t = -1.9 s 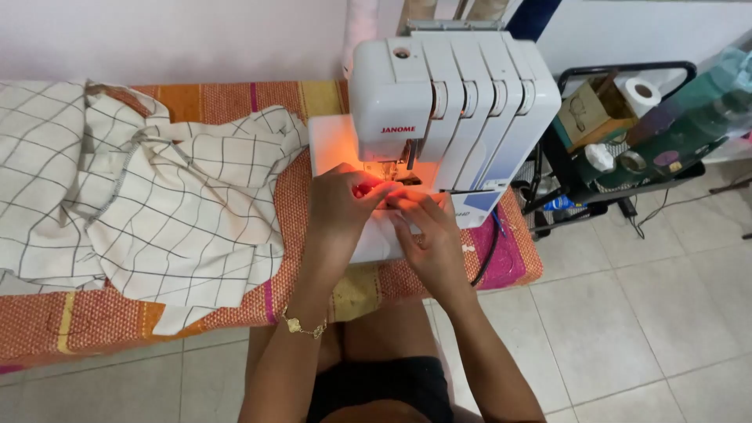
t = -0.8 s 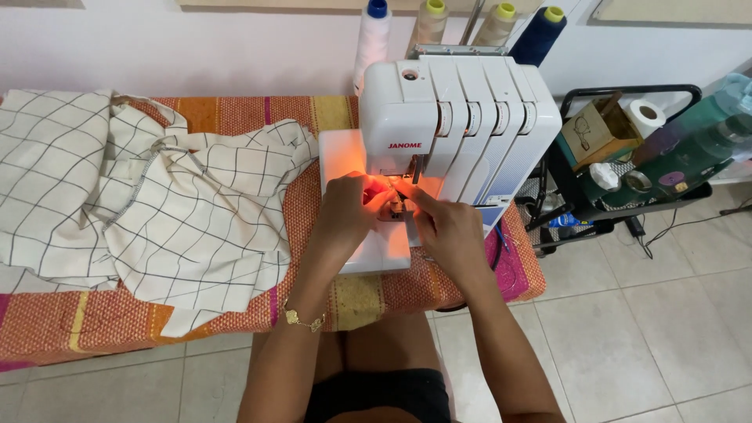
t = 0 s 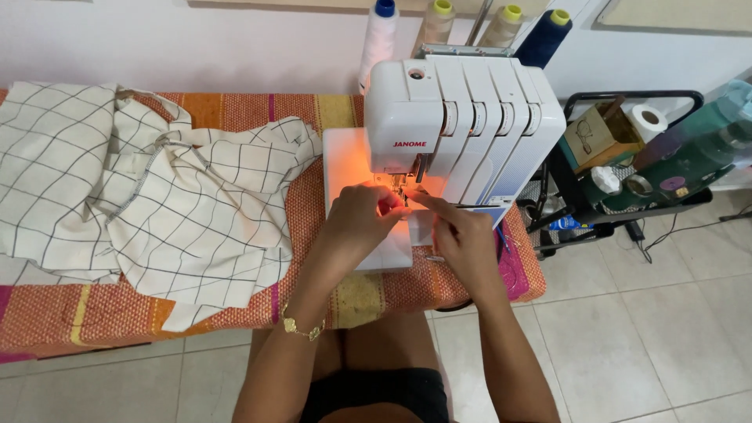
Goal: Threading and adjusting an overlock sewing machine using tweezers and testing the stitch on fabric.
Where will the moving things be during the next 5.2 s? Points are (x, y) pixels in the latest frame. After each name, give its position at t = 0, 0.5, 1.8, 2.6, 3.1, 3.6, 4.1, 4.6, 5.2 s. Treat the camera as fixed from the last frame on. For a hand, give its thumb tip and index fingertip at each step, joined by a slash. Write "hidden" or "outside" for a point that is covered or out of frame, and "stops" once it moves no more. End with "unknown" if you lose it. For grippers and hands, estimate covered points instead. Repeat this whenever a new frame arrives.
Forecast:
blue-handled brush: (502, 239) (510, 229) (496, 217) (507, 282) (510, 321) (464, 276) (515, 229) (496, 240) (496, 240)
beige sewing thread: (407, 204) (427, 223) hidden hidden hidden hidden hidden hidden (384, 213)
left hand: (400, 209)/(400, 216) (415, 227)/(417, 235) (282, 290)/(273, 270) (348, 243)/(358, 217) unknown
right hand: (440, 220)/(415, 202) (507, 237)/(524, 235) (540, 227)/(509, 235) (543, 298)/(544, 305) (487, 293)/(449, 300) (467, 269)/(449, 295) (507, 234)/(522, 254) (496, 243)/(496, 248) (394, 219)/(396, 223)

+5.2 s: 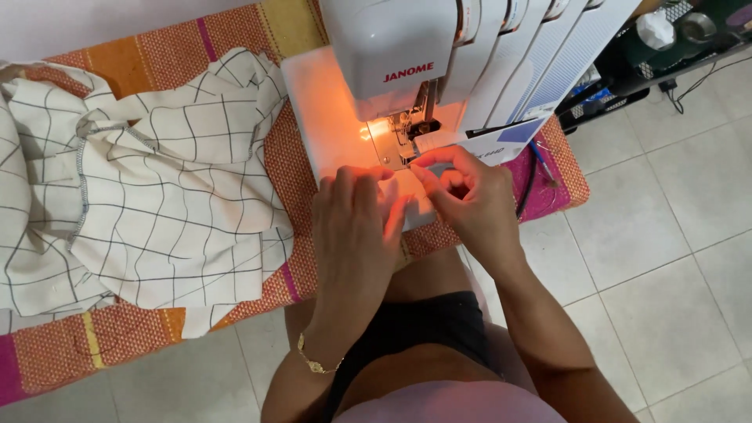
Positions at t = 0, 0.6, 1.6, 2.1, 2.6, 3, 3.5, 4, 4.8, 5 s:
beige sewing thread: (402, 168) (402, 172) (461, 275) hidden hidden hidden hidden hidden (459, 268) (446, 299)
left hand: (401, 200)/(383, 184) (389, 184)/(388, 169) (396, 305)/(394, 295) (457, 279)/(436, 222) (391, 222)/(392, 218) (388, 151)/(382, 157) (395, 138)/(393, 153) (402, 131)/(397, 153) (403, 203)/(396, 205) (450, 317)/(452, 305)
right hand: (417, 174)/(419, 176) (419, 180)/(416, 181) (483, 332)/(480, 335) (592, 171)/(573, 161) (516, 77)/(503, 60) (517, 90)/(521, 61) (579, 119)/(591, 104) (564, 160)/(578, 146) (478, 300)/(461, 307) (471, 300)/(451, 296)

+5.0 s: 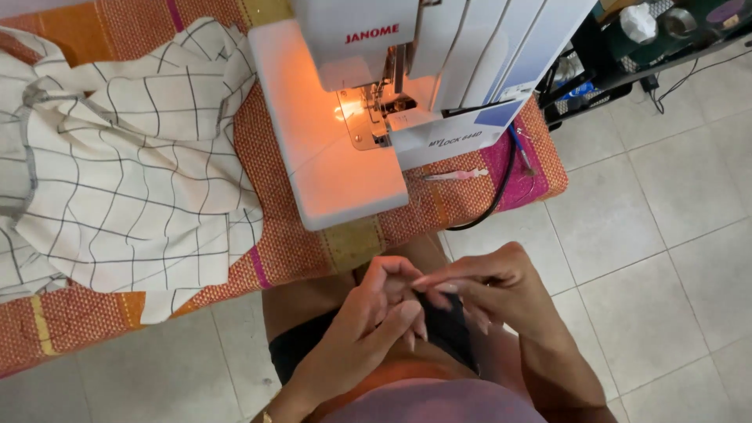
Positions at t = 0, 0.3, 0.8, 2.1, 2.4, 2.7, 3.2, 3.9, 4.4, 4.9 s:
beige sewing thread: (416, 282) (405, 287) (363, 285) (366, 201) (369, 207) (367, 215) (320, 214) (317, 219) (323, 222) (343, 189)
left hand: (417, 299)/(421, 288) (387, 312)/(390, 299) (359, 303)/(361, 298) (320, 225)/(317, 211) (347, 223)/(346, 196) (345, 218)/(344, 209) (313, 225)/(305, 238) (310, 234)/(299, 246) (320, 226)/(314, 231) (307, 206)/(303, 211)
right hand: (442, 284)/(422, 280) (432, 272)/(418, 267) (381, 329)/(369, 264) (405, 204)/(409, 200) (368, 220)/(369, 216) (409, 206)/(401, 204) (550, 18)/outside (574, 12)/outside (355, 247)/(355, 220) (368, 173)/(367, 177)

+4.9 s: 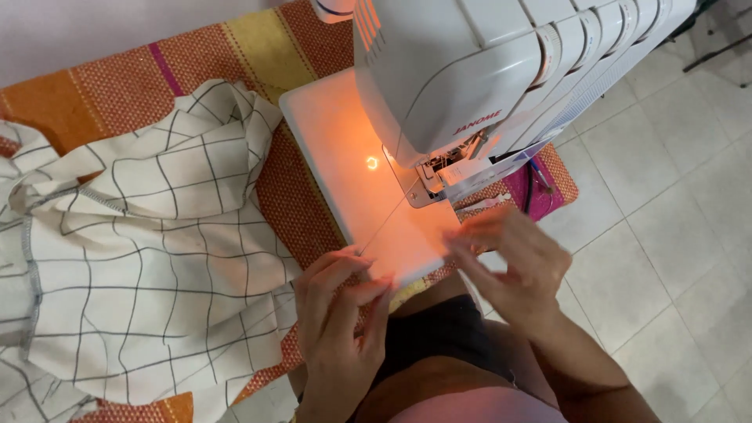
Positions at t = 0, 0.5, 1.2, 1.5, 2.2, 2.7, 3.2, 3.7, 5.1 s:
beige sewing thread: (423, 258) (443, 188) (451, 193) (451, 192) (452, 192) (452, 189) (448, 185) (426, 226) (433, 162)
left hand: (391, 282)/(386, 288) (402, 291)/(400, 254) (392, 300)/(400, 260) (390, 301)/(400, 259) (389, 301)/(401, 259) (390, 302)/(402, 260) (390, 302)/(403, 260) (405, 254)/(389, 226) (415, 278)/(407, 243)
right hand: (444, 237)/(445, 242) (466, 179)/(469, 200) (484, 177)/(468, 194) (486, 174)/(465, 192) (484, 173)/(469, 190) (485, 171)/(464, 187) (486, 165)/(461, 186) (445, 235)/(441, 229) (459, 155)/(453, 167)

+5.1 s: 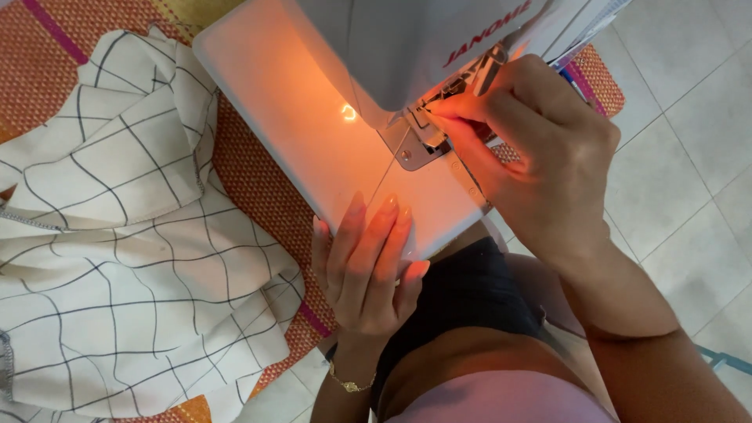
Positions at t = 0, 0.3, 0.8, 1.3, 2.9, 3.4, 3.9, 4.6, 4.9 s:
silver scissors: hidden hidden hidden hidden outside outside outside (623, 343) (644, 383)
beige sewing thread: (424, 110) (460, 275) (601, 269) (565, 256) hidden hidden hidden (501, 337) (565, 324)
left hand: (419, 271)/(405, 222) (437, 317)/(452, 291) (585, 261)/(599, 250) (474, 264)/(481, 268) unknown
right hand: (460, 94)/(453, 114) (481, 280)/(470, 278) (618, 285)/(615, 278) (712, 243)/(690, 237) outside outside outside (574, 371)/(587, 336) outside/(584, 384)

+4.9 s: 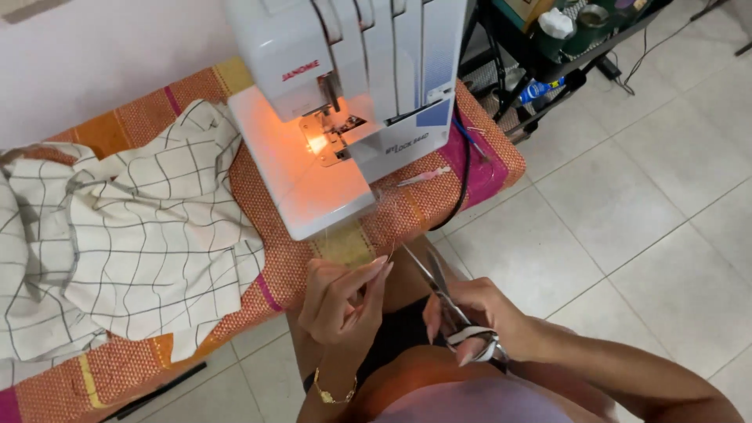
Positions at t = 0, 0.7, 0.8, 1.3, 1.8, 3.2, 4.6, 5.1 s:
silver scissors: (452, 308) (455, 283) (461, 278) (363, 243) (349, 239) (349, 239) hidden hidden
beige sewing thread: (391, 253) (403, 256) (400, 252) (328, 265) (358, 281) (327, 235) (367, 162) (366, 159)
left hand: (388, 263)/(377, 266) (395, 266)/(386, 265) (390, 265)/(383, 265) (306, 266)/(304, 275) (365, 280)/(357, 284) (308, 258)/(316, 261) (305, 253)/(316, 219) (304, 254)/(315, 219)
right hand: (460, 360)/(437, 336) (436, 327)/(451, 309) (439, 317)/(450, 300) (405, 242)/(371, 244) (369, 287)/(344, 252) (336, 249)/(343, 236) (390, 138)/(383, 158) (388, 142)/(383, 159)

